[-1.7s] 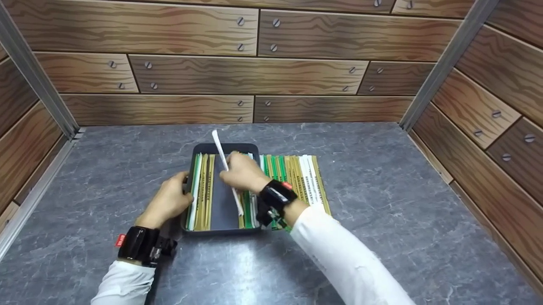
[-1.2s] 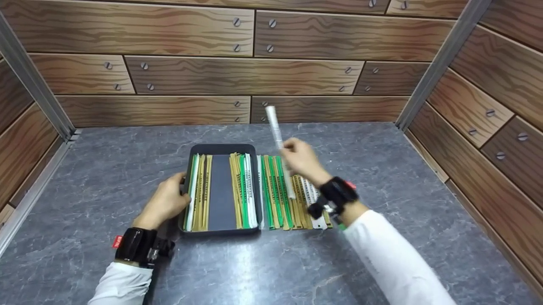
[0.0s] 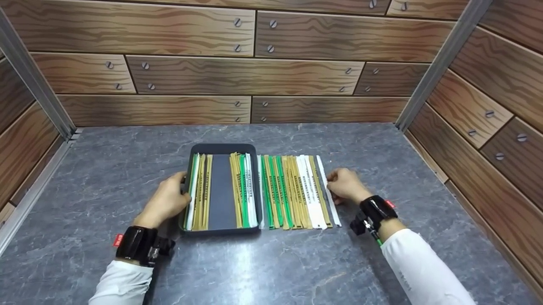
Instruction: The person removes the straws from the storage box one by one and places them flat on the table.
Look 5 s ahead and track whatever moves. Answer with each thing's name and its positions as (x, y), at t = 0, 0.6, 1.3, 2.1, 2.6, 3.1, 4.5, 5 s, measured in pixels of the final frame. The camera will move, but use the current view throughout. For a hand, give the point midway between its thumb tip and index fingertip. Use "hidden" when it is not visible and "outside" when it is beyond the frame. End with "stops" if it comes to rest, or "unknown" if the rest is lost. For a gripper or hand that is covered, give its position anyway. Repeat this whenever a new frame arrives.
tan paper-wrapped straw: (209, 192) (209, 192) (209, 192) (209, 192) (215, 192) (221, 186) (334, 186) (330, 190)
right hand: (334, 186) (332, 187) (318, 162) (220, 185) (220, 196) (231, 188) (337, 183) (335, 185)

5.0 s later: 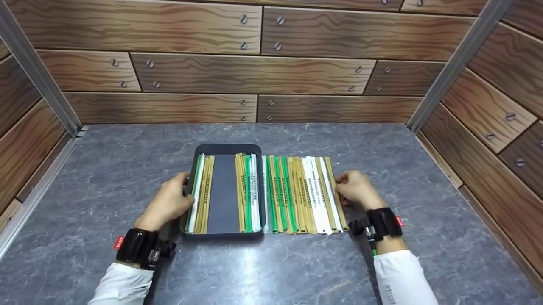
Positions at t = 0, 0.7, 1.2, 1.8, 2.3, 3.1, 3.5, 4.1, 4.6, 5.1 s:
tan paper-wrapped straw: (209, 194) (209, 194) (209, 194) (209, 194) (216, 194) (234, 164) (290, 149) (343, 177) (344, 192) (341, 194)
right hand: (342, 188) (341, 187) (289, 164) (224, 190) (219, 195) (241, 167) (295, 151) (347, 176) (347, 190) (345, 190)

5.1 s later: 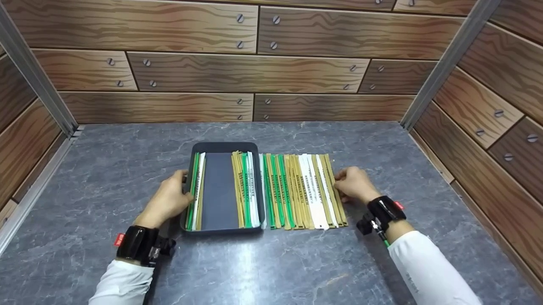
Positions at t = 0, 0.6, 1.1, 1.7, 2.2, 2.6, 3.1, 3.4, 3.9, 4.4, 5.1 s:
tan paper-wrapped straw: hidden hidden hidden (201, 193) (208, 192) (218, 188) (233, 172) (268, 156) (334, 171) (345, 185) (342, 188)
right hand: (341, 187) (342, 182) (289, 157) (217, 195) (213, 197) (228, 194) (244, 177) (275, 163) (339, 172) (348, 187) (347, 187)

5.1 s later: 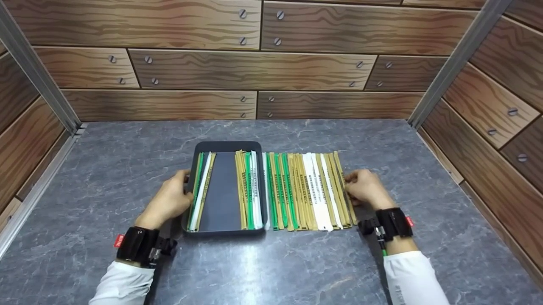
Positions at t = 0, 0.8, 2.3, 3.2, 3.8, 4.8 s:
tan paper-wrapped straw: (205, 191) (205, 191) (205, 192) (223, 182) (294, 156) (352, 186)
right hand: (351, 187) (349, 187) (216, 193) (234, 183) (298, 153) (354, 181)

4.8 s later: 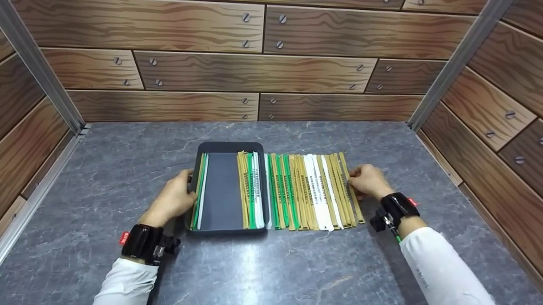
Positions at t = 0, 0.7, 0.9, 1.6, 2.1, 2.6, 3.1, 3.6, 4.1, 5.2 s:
white paper-wrapped straw: (204, 191) (204, 191) (204, 191) (204, 191) (204, 191) (204, 191) (206, 191) (216, 189) (239, 160) (358, 184)
right hand: (355, 183) (355, 184) (355, 184) (350, 165) (267, 159) (219, 196) (215, 197) (227, 191) (250, 163) (365, 185)

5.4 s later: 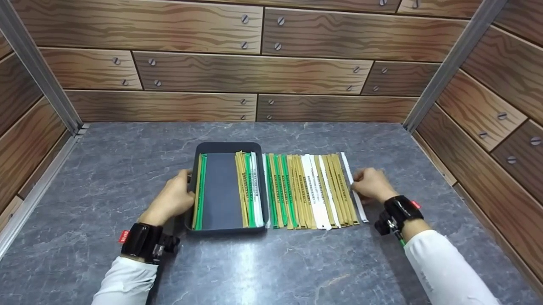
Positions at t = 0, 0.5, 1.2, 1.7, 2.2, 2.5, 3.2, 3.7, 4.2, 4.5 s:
white paper-wrapped straw: (354, 187) (351, 187) (351, 188) (344, 180) (344, 180) (344, 180) (344, 180) (344, 180) hidden hidden
green paper-wrapped straw: (202, 191) (202, 191) (202, 191) (202, 191) (202, 191) (201, 191) (218, 190) (224, 183) (274, 155) (319, 159)
right hand: (360, 188) (358, 186) (357, 182) (295, 158) (219, 190) (213, 197) (227, 193) (236, 187) (280, 158) (326, 160)

